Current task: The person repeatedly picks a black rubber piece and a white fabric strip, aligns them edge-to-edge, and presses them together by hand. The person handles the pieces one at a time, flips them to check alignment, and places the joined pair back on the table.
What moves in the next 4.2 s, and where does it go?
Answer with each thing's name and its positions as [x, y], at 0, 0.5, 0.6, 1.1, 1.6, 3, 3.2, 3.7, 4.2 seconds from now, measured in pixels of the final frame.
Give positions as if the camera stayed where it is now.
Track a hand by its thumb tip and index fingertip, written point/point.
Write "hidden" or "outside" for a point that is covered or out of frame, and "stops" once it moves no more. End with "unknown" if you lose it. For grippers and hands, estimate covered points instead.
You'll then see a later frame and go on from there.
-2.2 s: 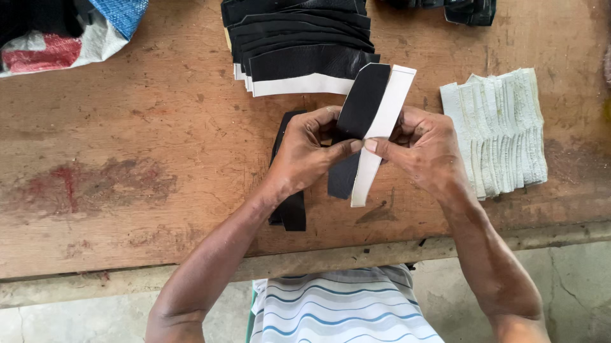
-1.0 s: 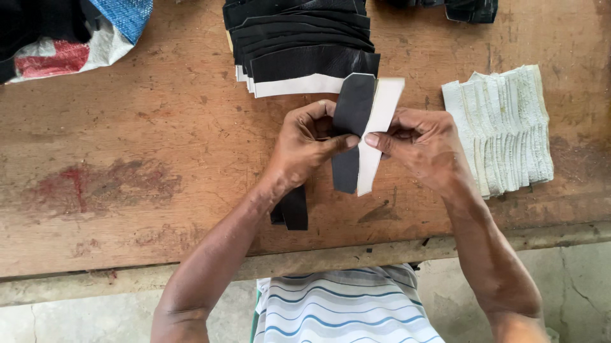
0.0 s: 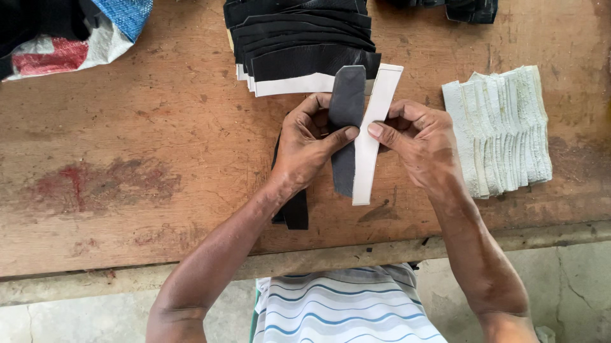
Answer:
black rubber piece: [345, 129] [346, 132] [346, 131] [342, 142] [345, 150] [347, 153] [346, 161] stops
white fabric strip: [370, 135] [370, 137] [368, 137] [363, 149] [368, 151] [370, 155] [370, 164] stops
left hand: [358, 133]/[347, 112] [357, 133]/[350, 109] [358, 134]/[350, 110] [360, 136]/[350, 112] [361, 137]/[356, 117] [360, 135]/[359, 114] [363, 143]/[362, 117] stops
right hand: [373, 129]/[373, 119] [371, 131]/[372, 119] [370, 131]/[369, 120] [367, 131]/[369, 119] [372, 133]/[373, 118] [375, 131]/[377, 120] [382, 126]/[383, 113] stops

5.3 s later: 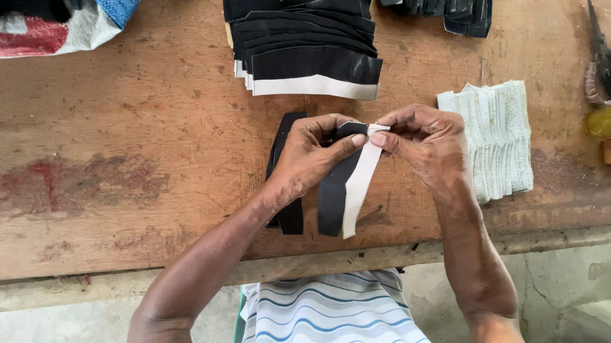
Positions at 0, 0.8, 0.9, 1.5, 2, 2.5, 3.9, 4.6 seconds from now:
black rubber piece: [337, 175] [338, 178] [338, 178] [338, 182] [334, 191] [344, 183] [368, 127] [376, 159]
white fabric strip: [361, 178] [361, 181] [360, 181] [360, 186] [357, 195] [367, 185] [362, 98] [357, 145]
left hand: [363, 141]/[365, 131] [360, 144]/[365, 135] [361, 143]/[365, 136] [362, 148]/[365, 137] [356, 153]/[361, 144] [353, 145]/[356, 135] [330, 116]/[317, 100] [360, 165]/[362, 141]
right hand: [377, 136]/[381, 123] [377, 134]/[378, 125] [377, 134]/[376, 126] [373, 139]/[371, 133] [370, 144]/[369, 144] [369, 139]/[368, 132] [378, 155]/[386, 129] [383, 158]/[390, 145]

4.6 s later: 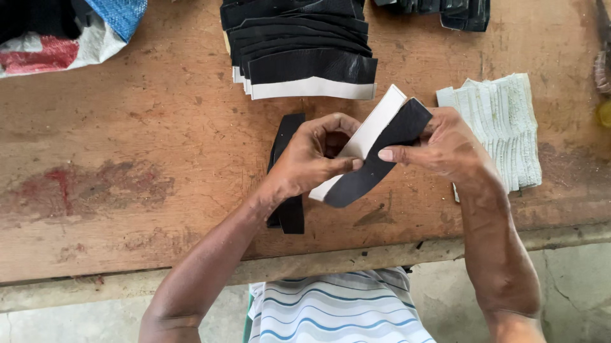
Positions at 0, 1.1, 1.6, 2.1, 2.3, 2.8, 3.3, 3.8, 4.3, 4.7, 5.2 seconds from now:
black rubber piece: [379, 157] [373, 157] [371, 155] [376, 144] [375, 142] [374, 143] [371, 139] [369, 152] [369, 147] [367, 147] [367, 156]
white fabric strip: [359, 144] [346, 154] [343, 152] [348, 140] [347, 136] [345, 141] [345, 134] [340, 153] [341, 146] [341, 146] [342, 153]
left hand: [362, 164]/[363, 140] [353, 145]/[354, 131] [352, 141]/[352, 130] [358, 146]/[354, 125] [358, 144]/[352, 124] [355, 140]/[349, 123] [355, 135]/[350, 116] [351, 135]/[350, 117] [348, 135]/[346, 114] [352, 136]/[348, 111] [356, 141]/[350, 116]
right hand: [386, 157]/[394, 143] [371, 143]/[375, 132] [366, 139]/[372, 128] [371, 143]/[372, 122] [370, 140]/[371, 118] [367, 139]/[372, 121] [363, 137]/[368, 117] [366, 142]/[368, 133] [363, 136]/[368, 127] [364, 139]/[367, 127] [367, 141]/[363, 125]

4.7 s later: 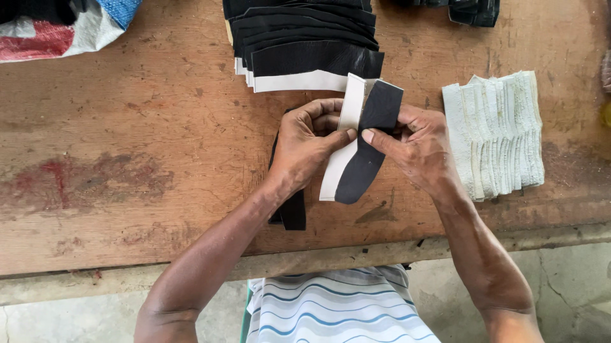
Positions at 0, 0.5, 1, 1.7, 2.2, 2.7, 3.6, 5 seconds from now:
black rubber piece: [369, 144] [369, 152] [370, 148] [371, 152] [369, 151] [367, 151] [365, 155] [364, 155]
white fabric strip: [344, 142] [344, 150] [344, 144] [345, 150] [343, 147] [342, 147] [339, 154] [339, 153]
right hand: [367, 135]/[370, 123] [370, 137]/[366, 121] [369, 130]/[371, 118] [371, 131]/[373, 118] [367, 129]/[371, 117] [367, 130]/[369, 110] [366, 129]/[369, 117] [367, 128]/[372, 116]

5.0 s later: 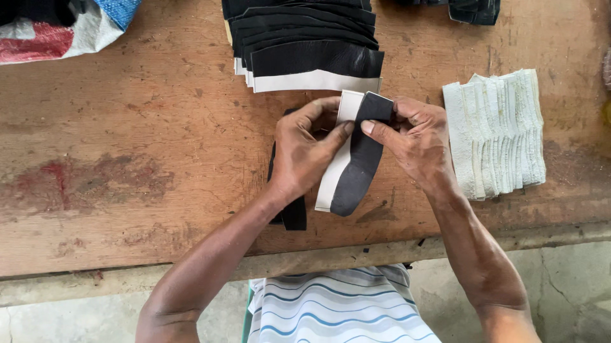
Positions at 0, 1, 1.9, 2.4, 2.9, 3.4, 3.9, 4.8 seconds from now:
black rubber piece: [365, 154] [372, 166] [369, 167] [377, 171] [376, 170] [375, 169] [374, 173] [373, 179]
white fabric strip: [339, 152] [349, 167] [344, 168] [353, 173] [353, 172] [351, 172] [349, 176] [349, 182]
left hand: [350, 127]/[348, 103] [358, 121]/[359, 107] [352, 127]/[351, 103] [357, 129]/[359, 120] [355, 125]/[359, 117] [355, 126]/[358, 120] [352, 131]/[356, 121] [361, 132]/[354, 140]
right hand: [367, 127]/[372, 115] [375, 131]/[375, 116] [368, 131]/[369, 116] [373, 129]/[375, 114] [372, 126]/[374, 114] [369, 126]/[371, 114] [366, 128]/[367, 118] [363, 137]/[365, 126]

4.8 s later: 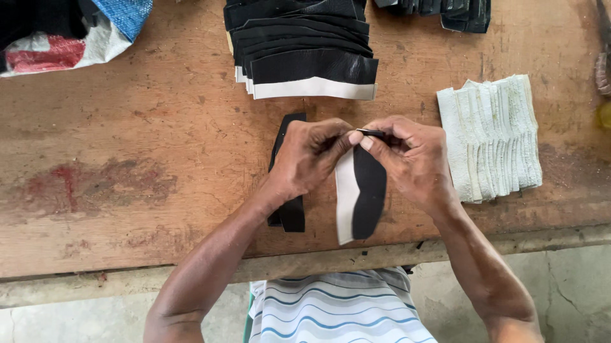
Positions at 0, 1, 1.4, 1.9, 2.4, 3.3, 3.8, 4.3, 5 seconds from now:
black rubber piece: [370, 182] [322, 71] stops
white fabric strip: [347, 186] [322, 93] stops
black rubber piece: [292, 204] [292, 204] [288, 166] [302, 171] [368, 271] [362, 178] [407, 144] [408, 153] [350, 140]
black rubber piece: hidden [273, 190] [273, 190] [284, 185] [323, 170] [318, 175] stops
white fabric strip: [453, 143] [453, 143] [453, 143] [453, 143] [453, 143] [437, 158] [446, 161] [515, 283] [388, 180]
left hand: [358, 137]/[352, 145] [284, 78]/[284, 70] [281, 99]/[287, 98] [316, 128]/[321, 130] [332, 122]/[330, 118] [371, 159]/[378, 152] [414, 136]/[422, 111] [410, 143]/[417, 122] [350, 143]/[357, 126]
right hand: [361, 142]/[363, 131] [299, 154]/[295, 121] [297, 149]/[293, 106] [322, 140]/[332, 127] [370, 255]/[381, 245] [429, 119]/[432, 115] [441, 143]/[443, 134] [514, 238]/[527, 224] [393, 173]/[406, 150]

